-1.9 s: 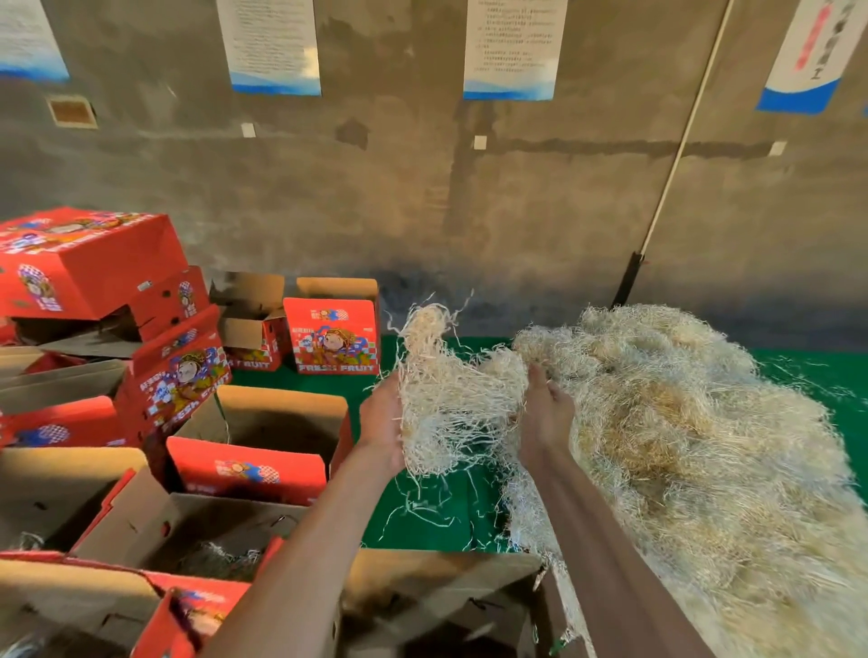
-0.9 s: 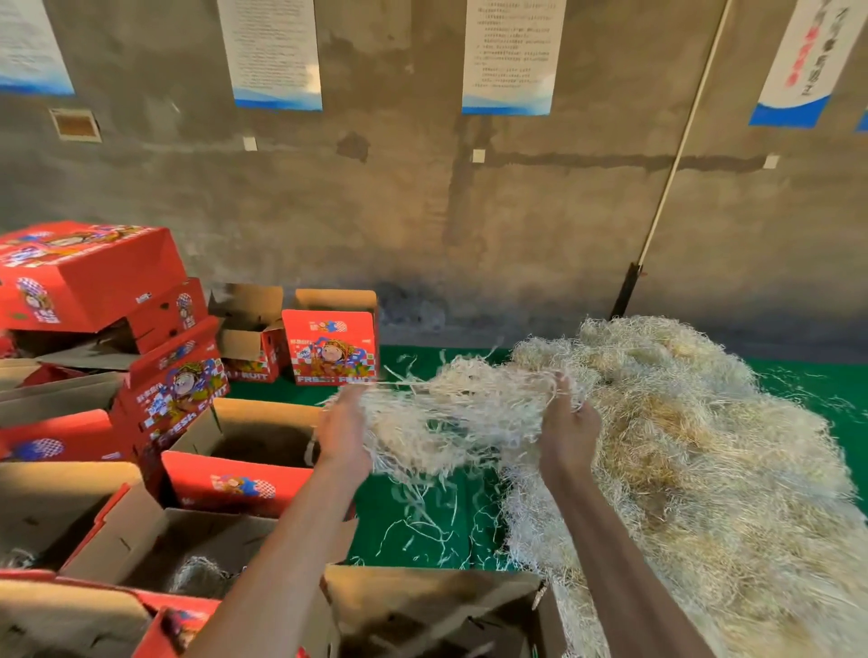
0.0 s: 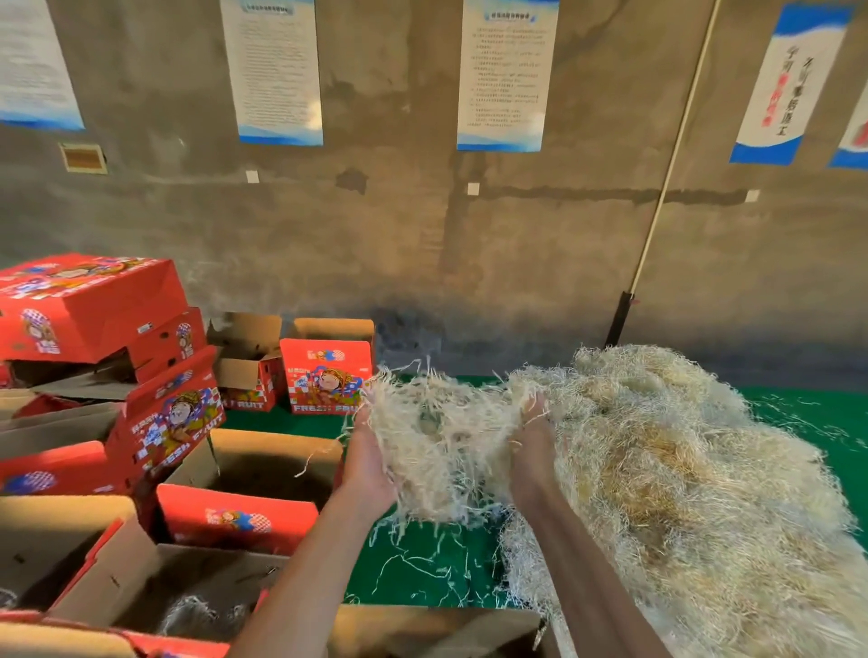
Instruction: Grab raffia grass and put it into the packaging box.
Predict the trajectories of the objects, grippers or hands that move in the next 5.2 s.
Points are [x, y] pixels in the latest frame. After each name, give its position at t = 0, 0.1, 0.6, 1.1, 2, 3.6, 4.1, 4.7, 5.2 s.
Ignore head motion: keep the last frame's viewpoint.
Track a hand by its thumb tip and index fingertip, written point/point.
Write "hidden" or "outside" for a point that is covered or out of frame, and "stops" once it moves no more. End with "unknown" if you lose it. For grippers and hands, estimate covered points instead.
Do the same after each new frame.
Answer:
bunch of raffia grass: [445, 441] [442, 451] [429, 456] [449, 476] [454, 482] outside outside outside outside
left hand: [369, 408]/[406, 420] [384, 410]/[430, 424] [346, 423]/[375, 438] [417, 453]/[409, 462] [427, 476]/[439, 492] outside unknown
right hand: [526, 413]/[504, 411] [491, 405]/[483, 402] [553, 398]/[536, 415] [475, 437]/[483, 439] [501, 422]/[496, 438] outside outside outside outside

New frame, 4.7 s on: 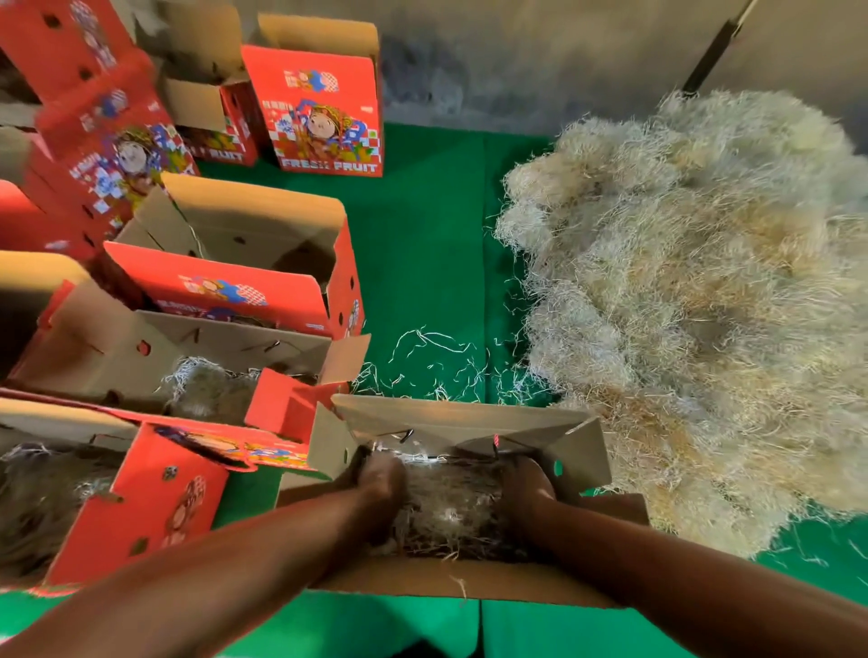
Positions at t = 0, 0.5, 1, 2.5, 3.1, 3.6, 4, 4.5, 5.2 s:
bunch of raffia grass: [448, 502] [433, 481] [438, 512] [430, 508] [442, 524] [436, 512] [444, 511] [449, 508] [457, 532]
left hand: [400, 493]/[389, 496] [401, 524]/[401, 512] [420, 498]/[413, 492] [393, 482]/[397, 473] [432, 494]/[435, 484] [399, 493]/[403, 484] [395, 488]/[409, 476] [380, 511]/[391, 492] [400, 545]/[404, 533]
right hand: [499, 481]/[491, 462] [437, 530]/[434, 518] [468, 499]/[466, 490] [467, 524]/[450, 489] [499, 526]/[468, 486] [469, 518]/[453, 500] [496, 538]/[498, 524] [513, 518]/[507, 492] [463, 559]/[483, 531]

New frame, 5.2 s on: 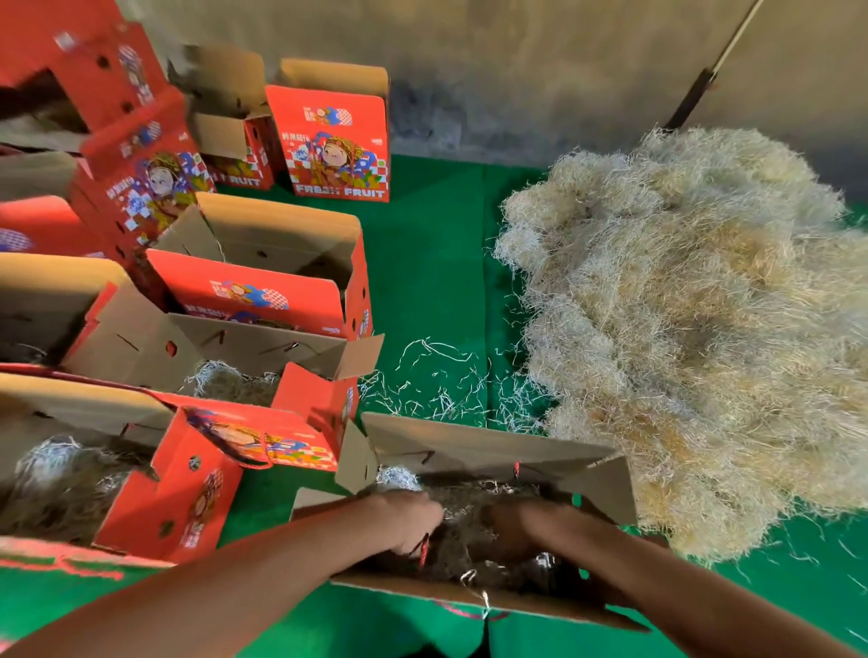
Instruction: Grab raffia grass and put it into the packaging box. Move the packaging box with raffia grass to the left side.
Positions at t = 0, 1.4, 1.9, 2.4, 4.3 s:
bunch of raffia grass: [461, 526] [444, 531] [441, 534] [439, 536] [383, 541]
red fruit packaging box: [481, 522] [481, 522] [481, 522] [481, 522] [349, 539]
left hand: [407, 538]/[410, 528] [413, 554]/[407, 544] unknown
right hand: [468, 550]/[486, 527] [494, 565]/[500, 552] unknown

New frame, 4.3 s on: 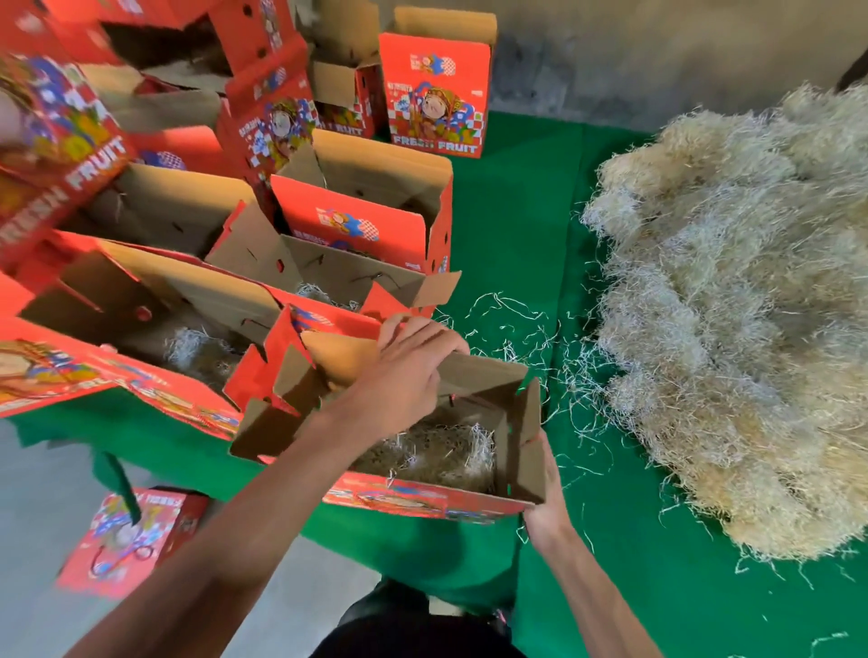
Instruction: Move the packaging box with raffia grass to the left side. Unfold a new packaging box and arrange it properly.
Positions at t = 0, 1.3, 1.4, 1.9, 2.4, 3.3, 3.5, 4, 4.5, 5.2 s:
bunch of raffia grass: [434, 454] [279, 365] stops
red fruit packaging box: [407, 437] [273, 359] stops
red fruit packaging box: [170, 136] [170, 136] [170, 136] [170, 136] [184, 163] [290, 97] [341, 31] [530, 177] [529, 294] [523, 323]
left hand: [424, 370]/[463, 361] [404, 271]/[413, 273] [406, 255]/[415, 256] [309, 116]/[320, 113] [214, 92]/[195, 87] outside/[300, 22] outside [575, 155]/[566, 171] [550, 321]/[565, 338] [544, 324]/[552, 321]
right hand: [512, 441]/[509, 433] [417, 340]/[414, 357] [439, 295]/[433, 310] [327, 106]/[332, 113] [201, 85]/[210, 88] [310, 11]/[309, 34] outside [637, 135]/[628, 152] [613, 321]/[577, 338] [631, 296]/[621, 303]

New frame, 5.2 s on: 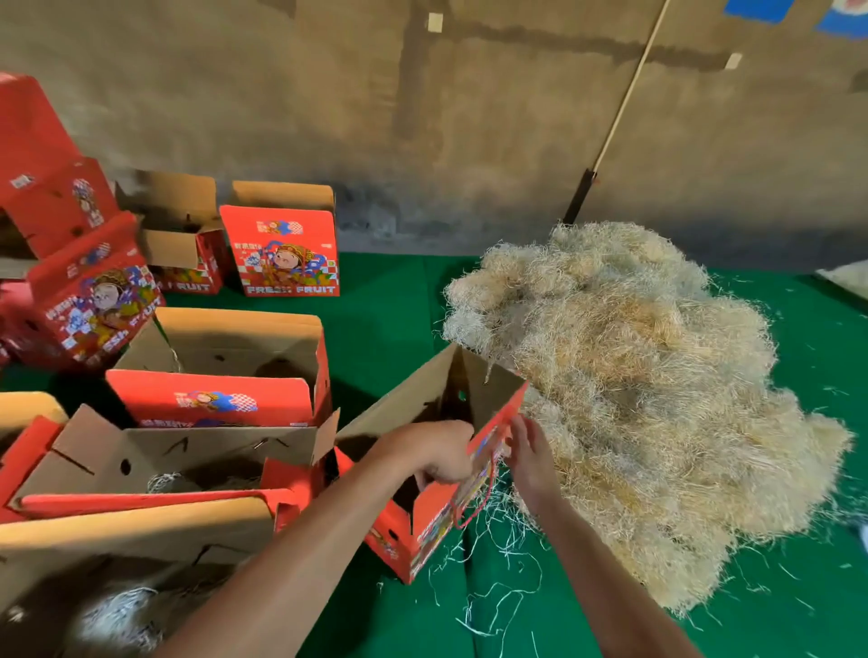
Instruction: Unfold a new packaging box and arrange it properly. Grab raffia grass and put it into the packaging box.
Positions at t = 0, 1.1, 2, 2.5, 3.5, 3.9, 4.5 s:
red fruit packaging box: [427, 459] [443, 465] [452, 473] [450, 465] stops
bunch of raffia grass: hidden hidden [554, 299] [559, 272] [470, 298] [431, 293] [514, 298]
left hand: [453, 468]/[458, 460] [492, 469]/[488, 476] [506, 478]/[487, 490] [584, 262]/[559, 276] [445, 278]/[459, 290] [412, 285]/[432, 282] [497, 286]/[516, 290]
right hand: [514, 418]/[507, 422] [518, 444]/[511, 392] [609, 295]/[619, 279] [614, 263]/[596, 248] [693, 293]/[697, 316] [686, 317]/[698, 335] [524, 339]/[528, 346]

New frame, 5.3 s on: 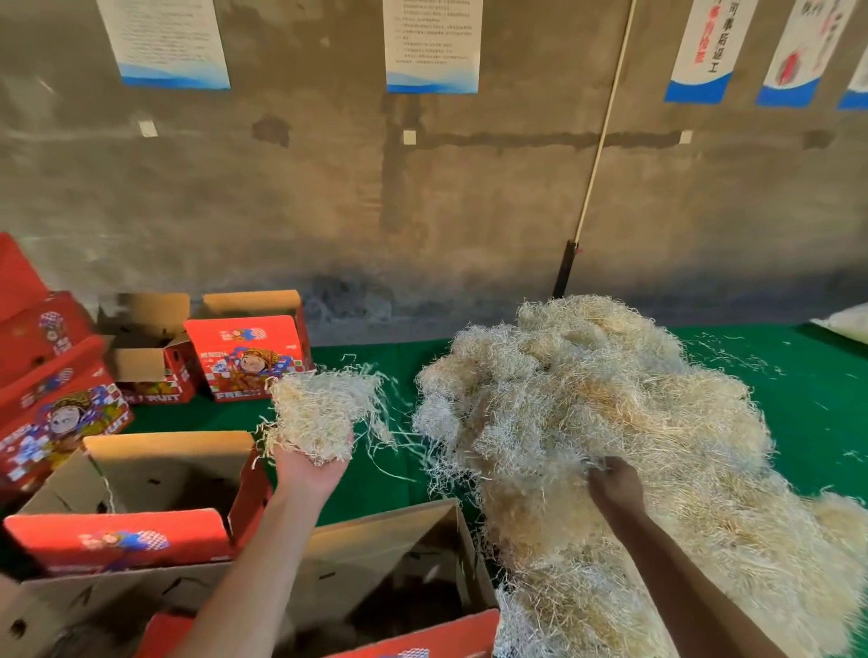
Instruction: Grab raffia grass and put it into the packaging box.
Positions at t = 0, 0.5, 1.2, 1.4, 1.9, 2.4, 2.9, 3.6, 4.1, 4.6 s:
bunch of raffia grass: [323, 414] [322, 396] [331, 436] [315, 448] [353, 441] [352, 496] [379, 566] outside outside outside
left hand: [297, 432]/[314, 419] [294, 391]/[322, 381] [281, 403]/[290, 421] [233, 407]/[242, 431] [347, 434]/[330, 437] [273, 429]/[282, 440] [344, 563]/[340, 549] outside/[371, 625] outside outside
right hand: [592, 471]/[592, 472] [462, 433]/[478, 446] [362, 411]/[347, 426] [390, 422]/[364, 417] [350, 431]/[380, 434] [419, 425]/[449, 459] [380, 554]/[414, 568] outside outside outside

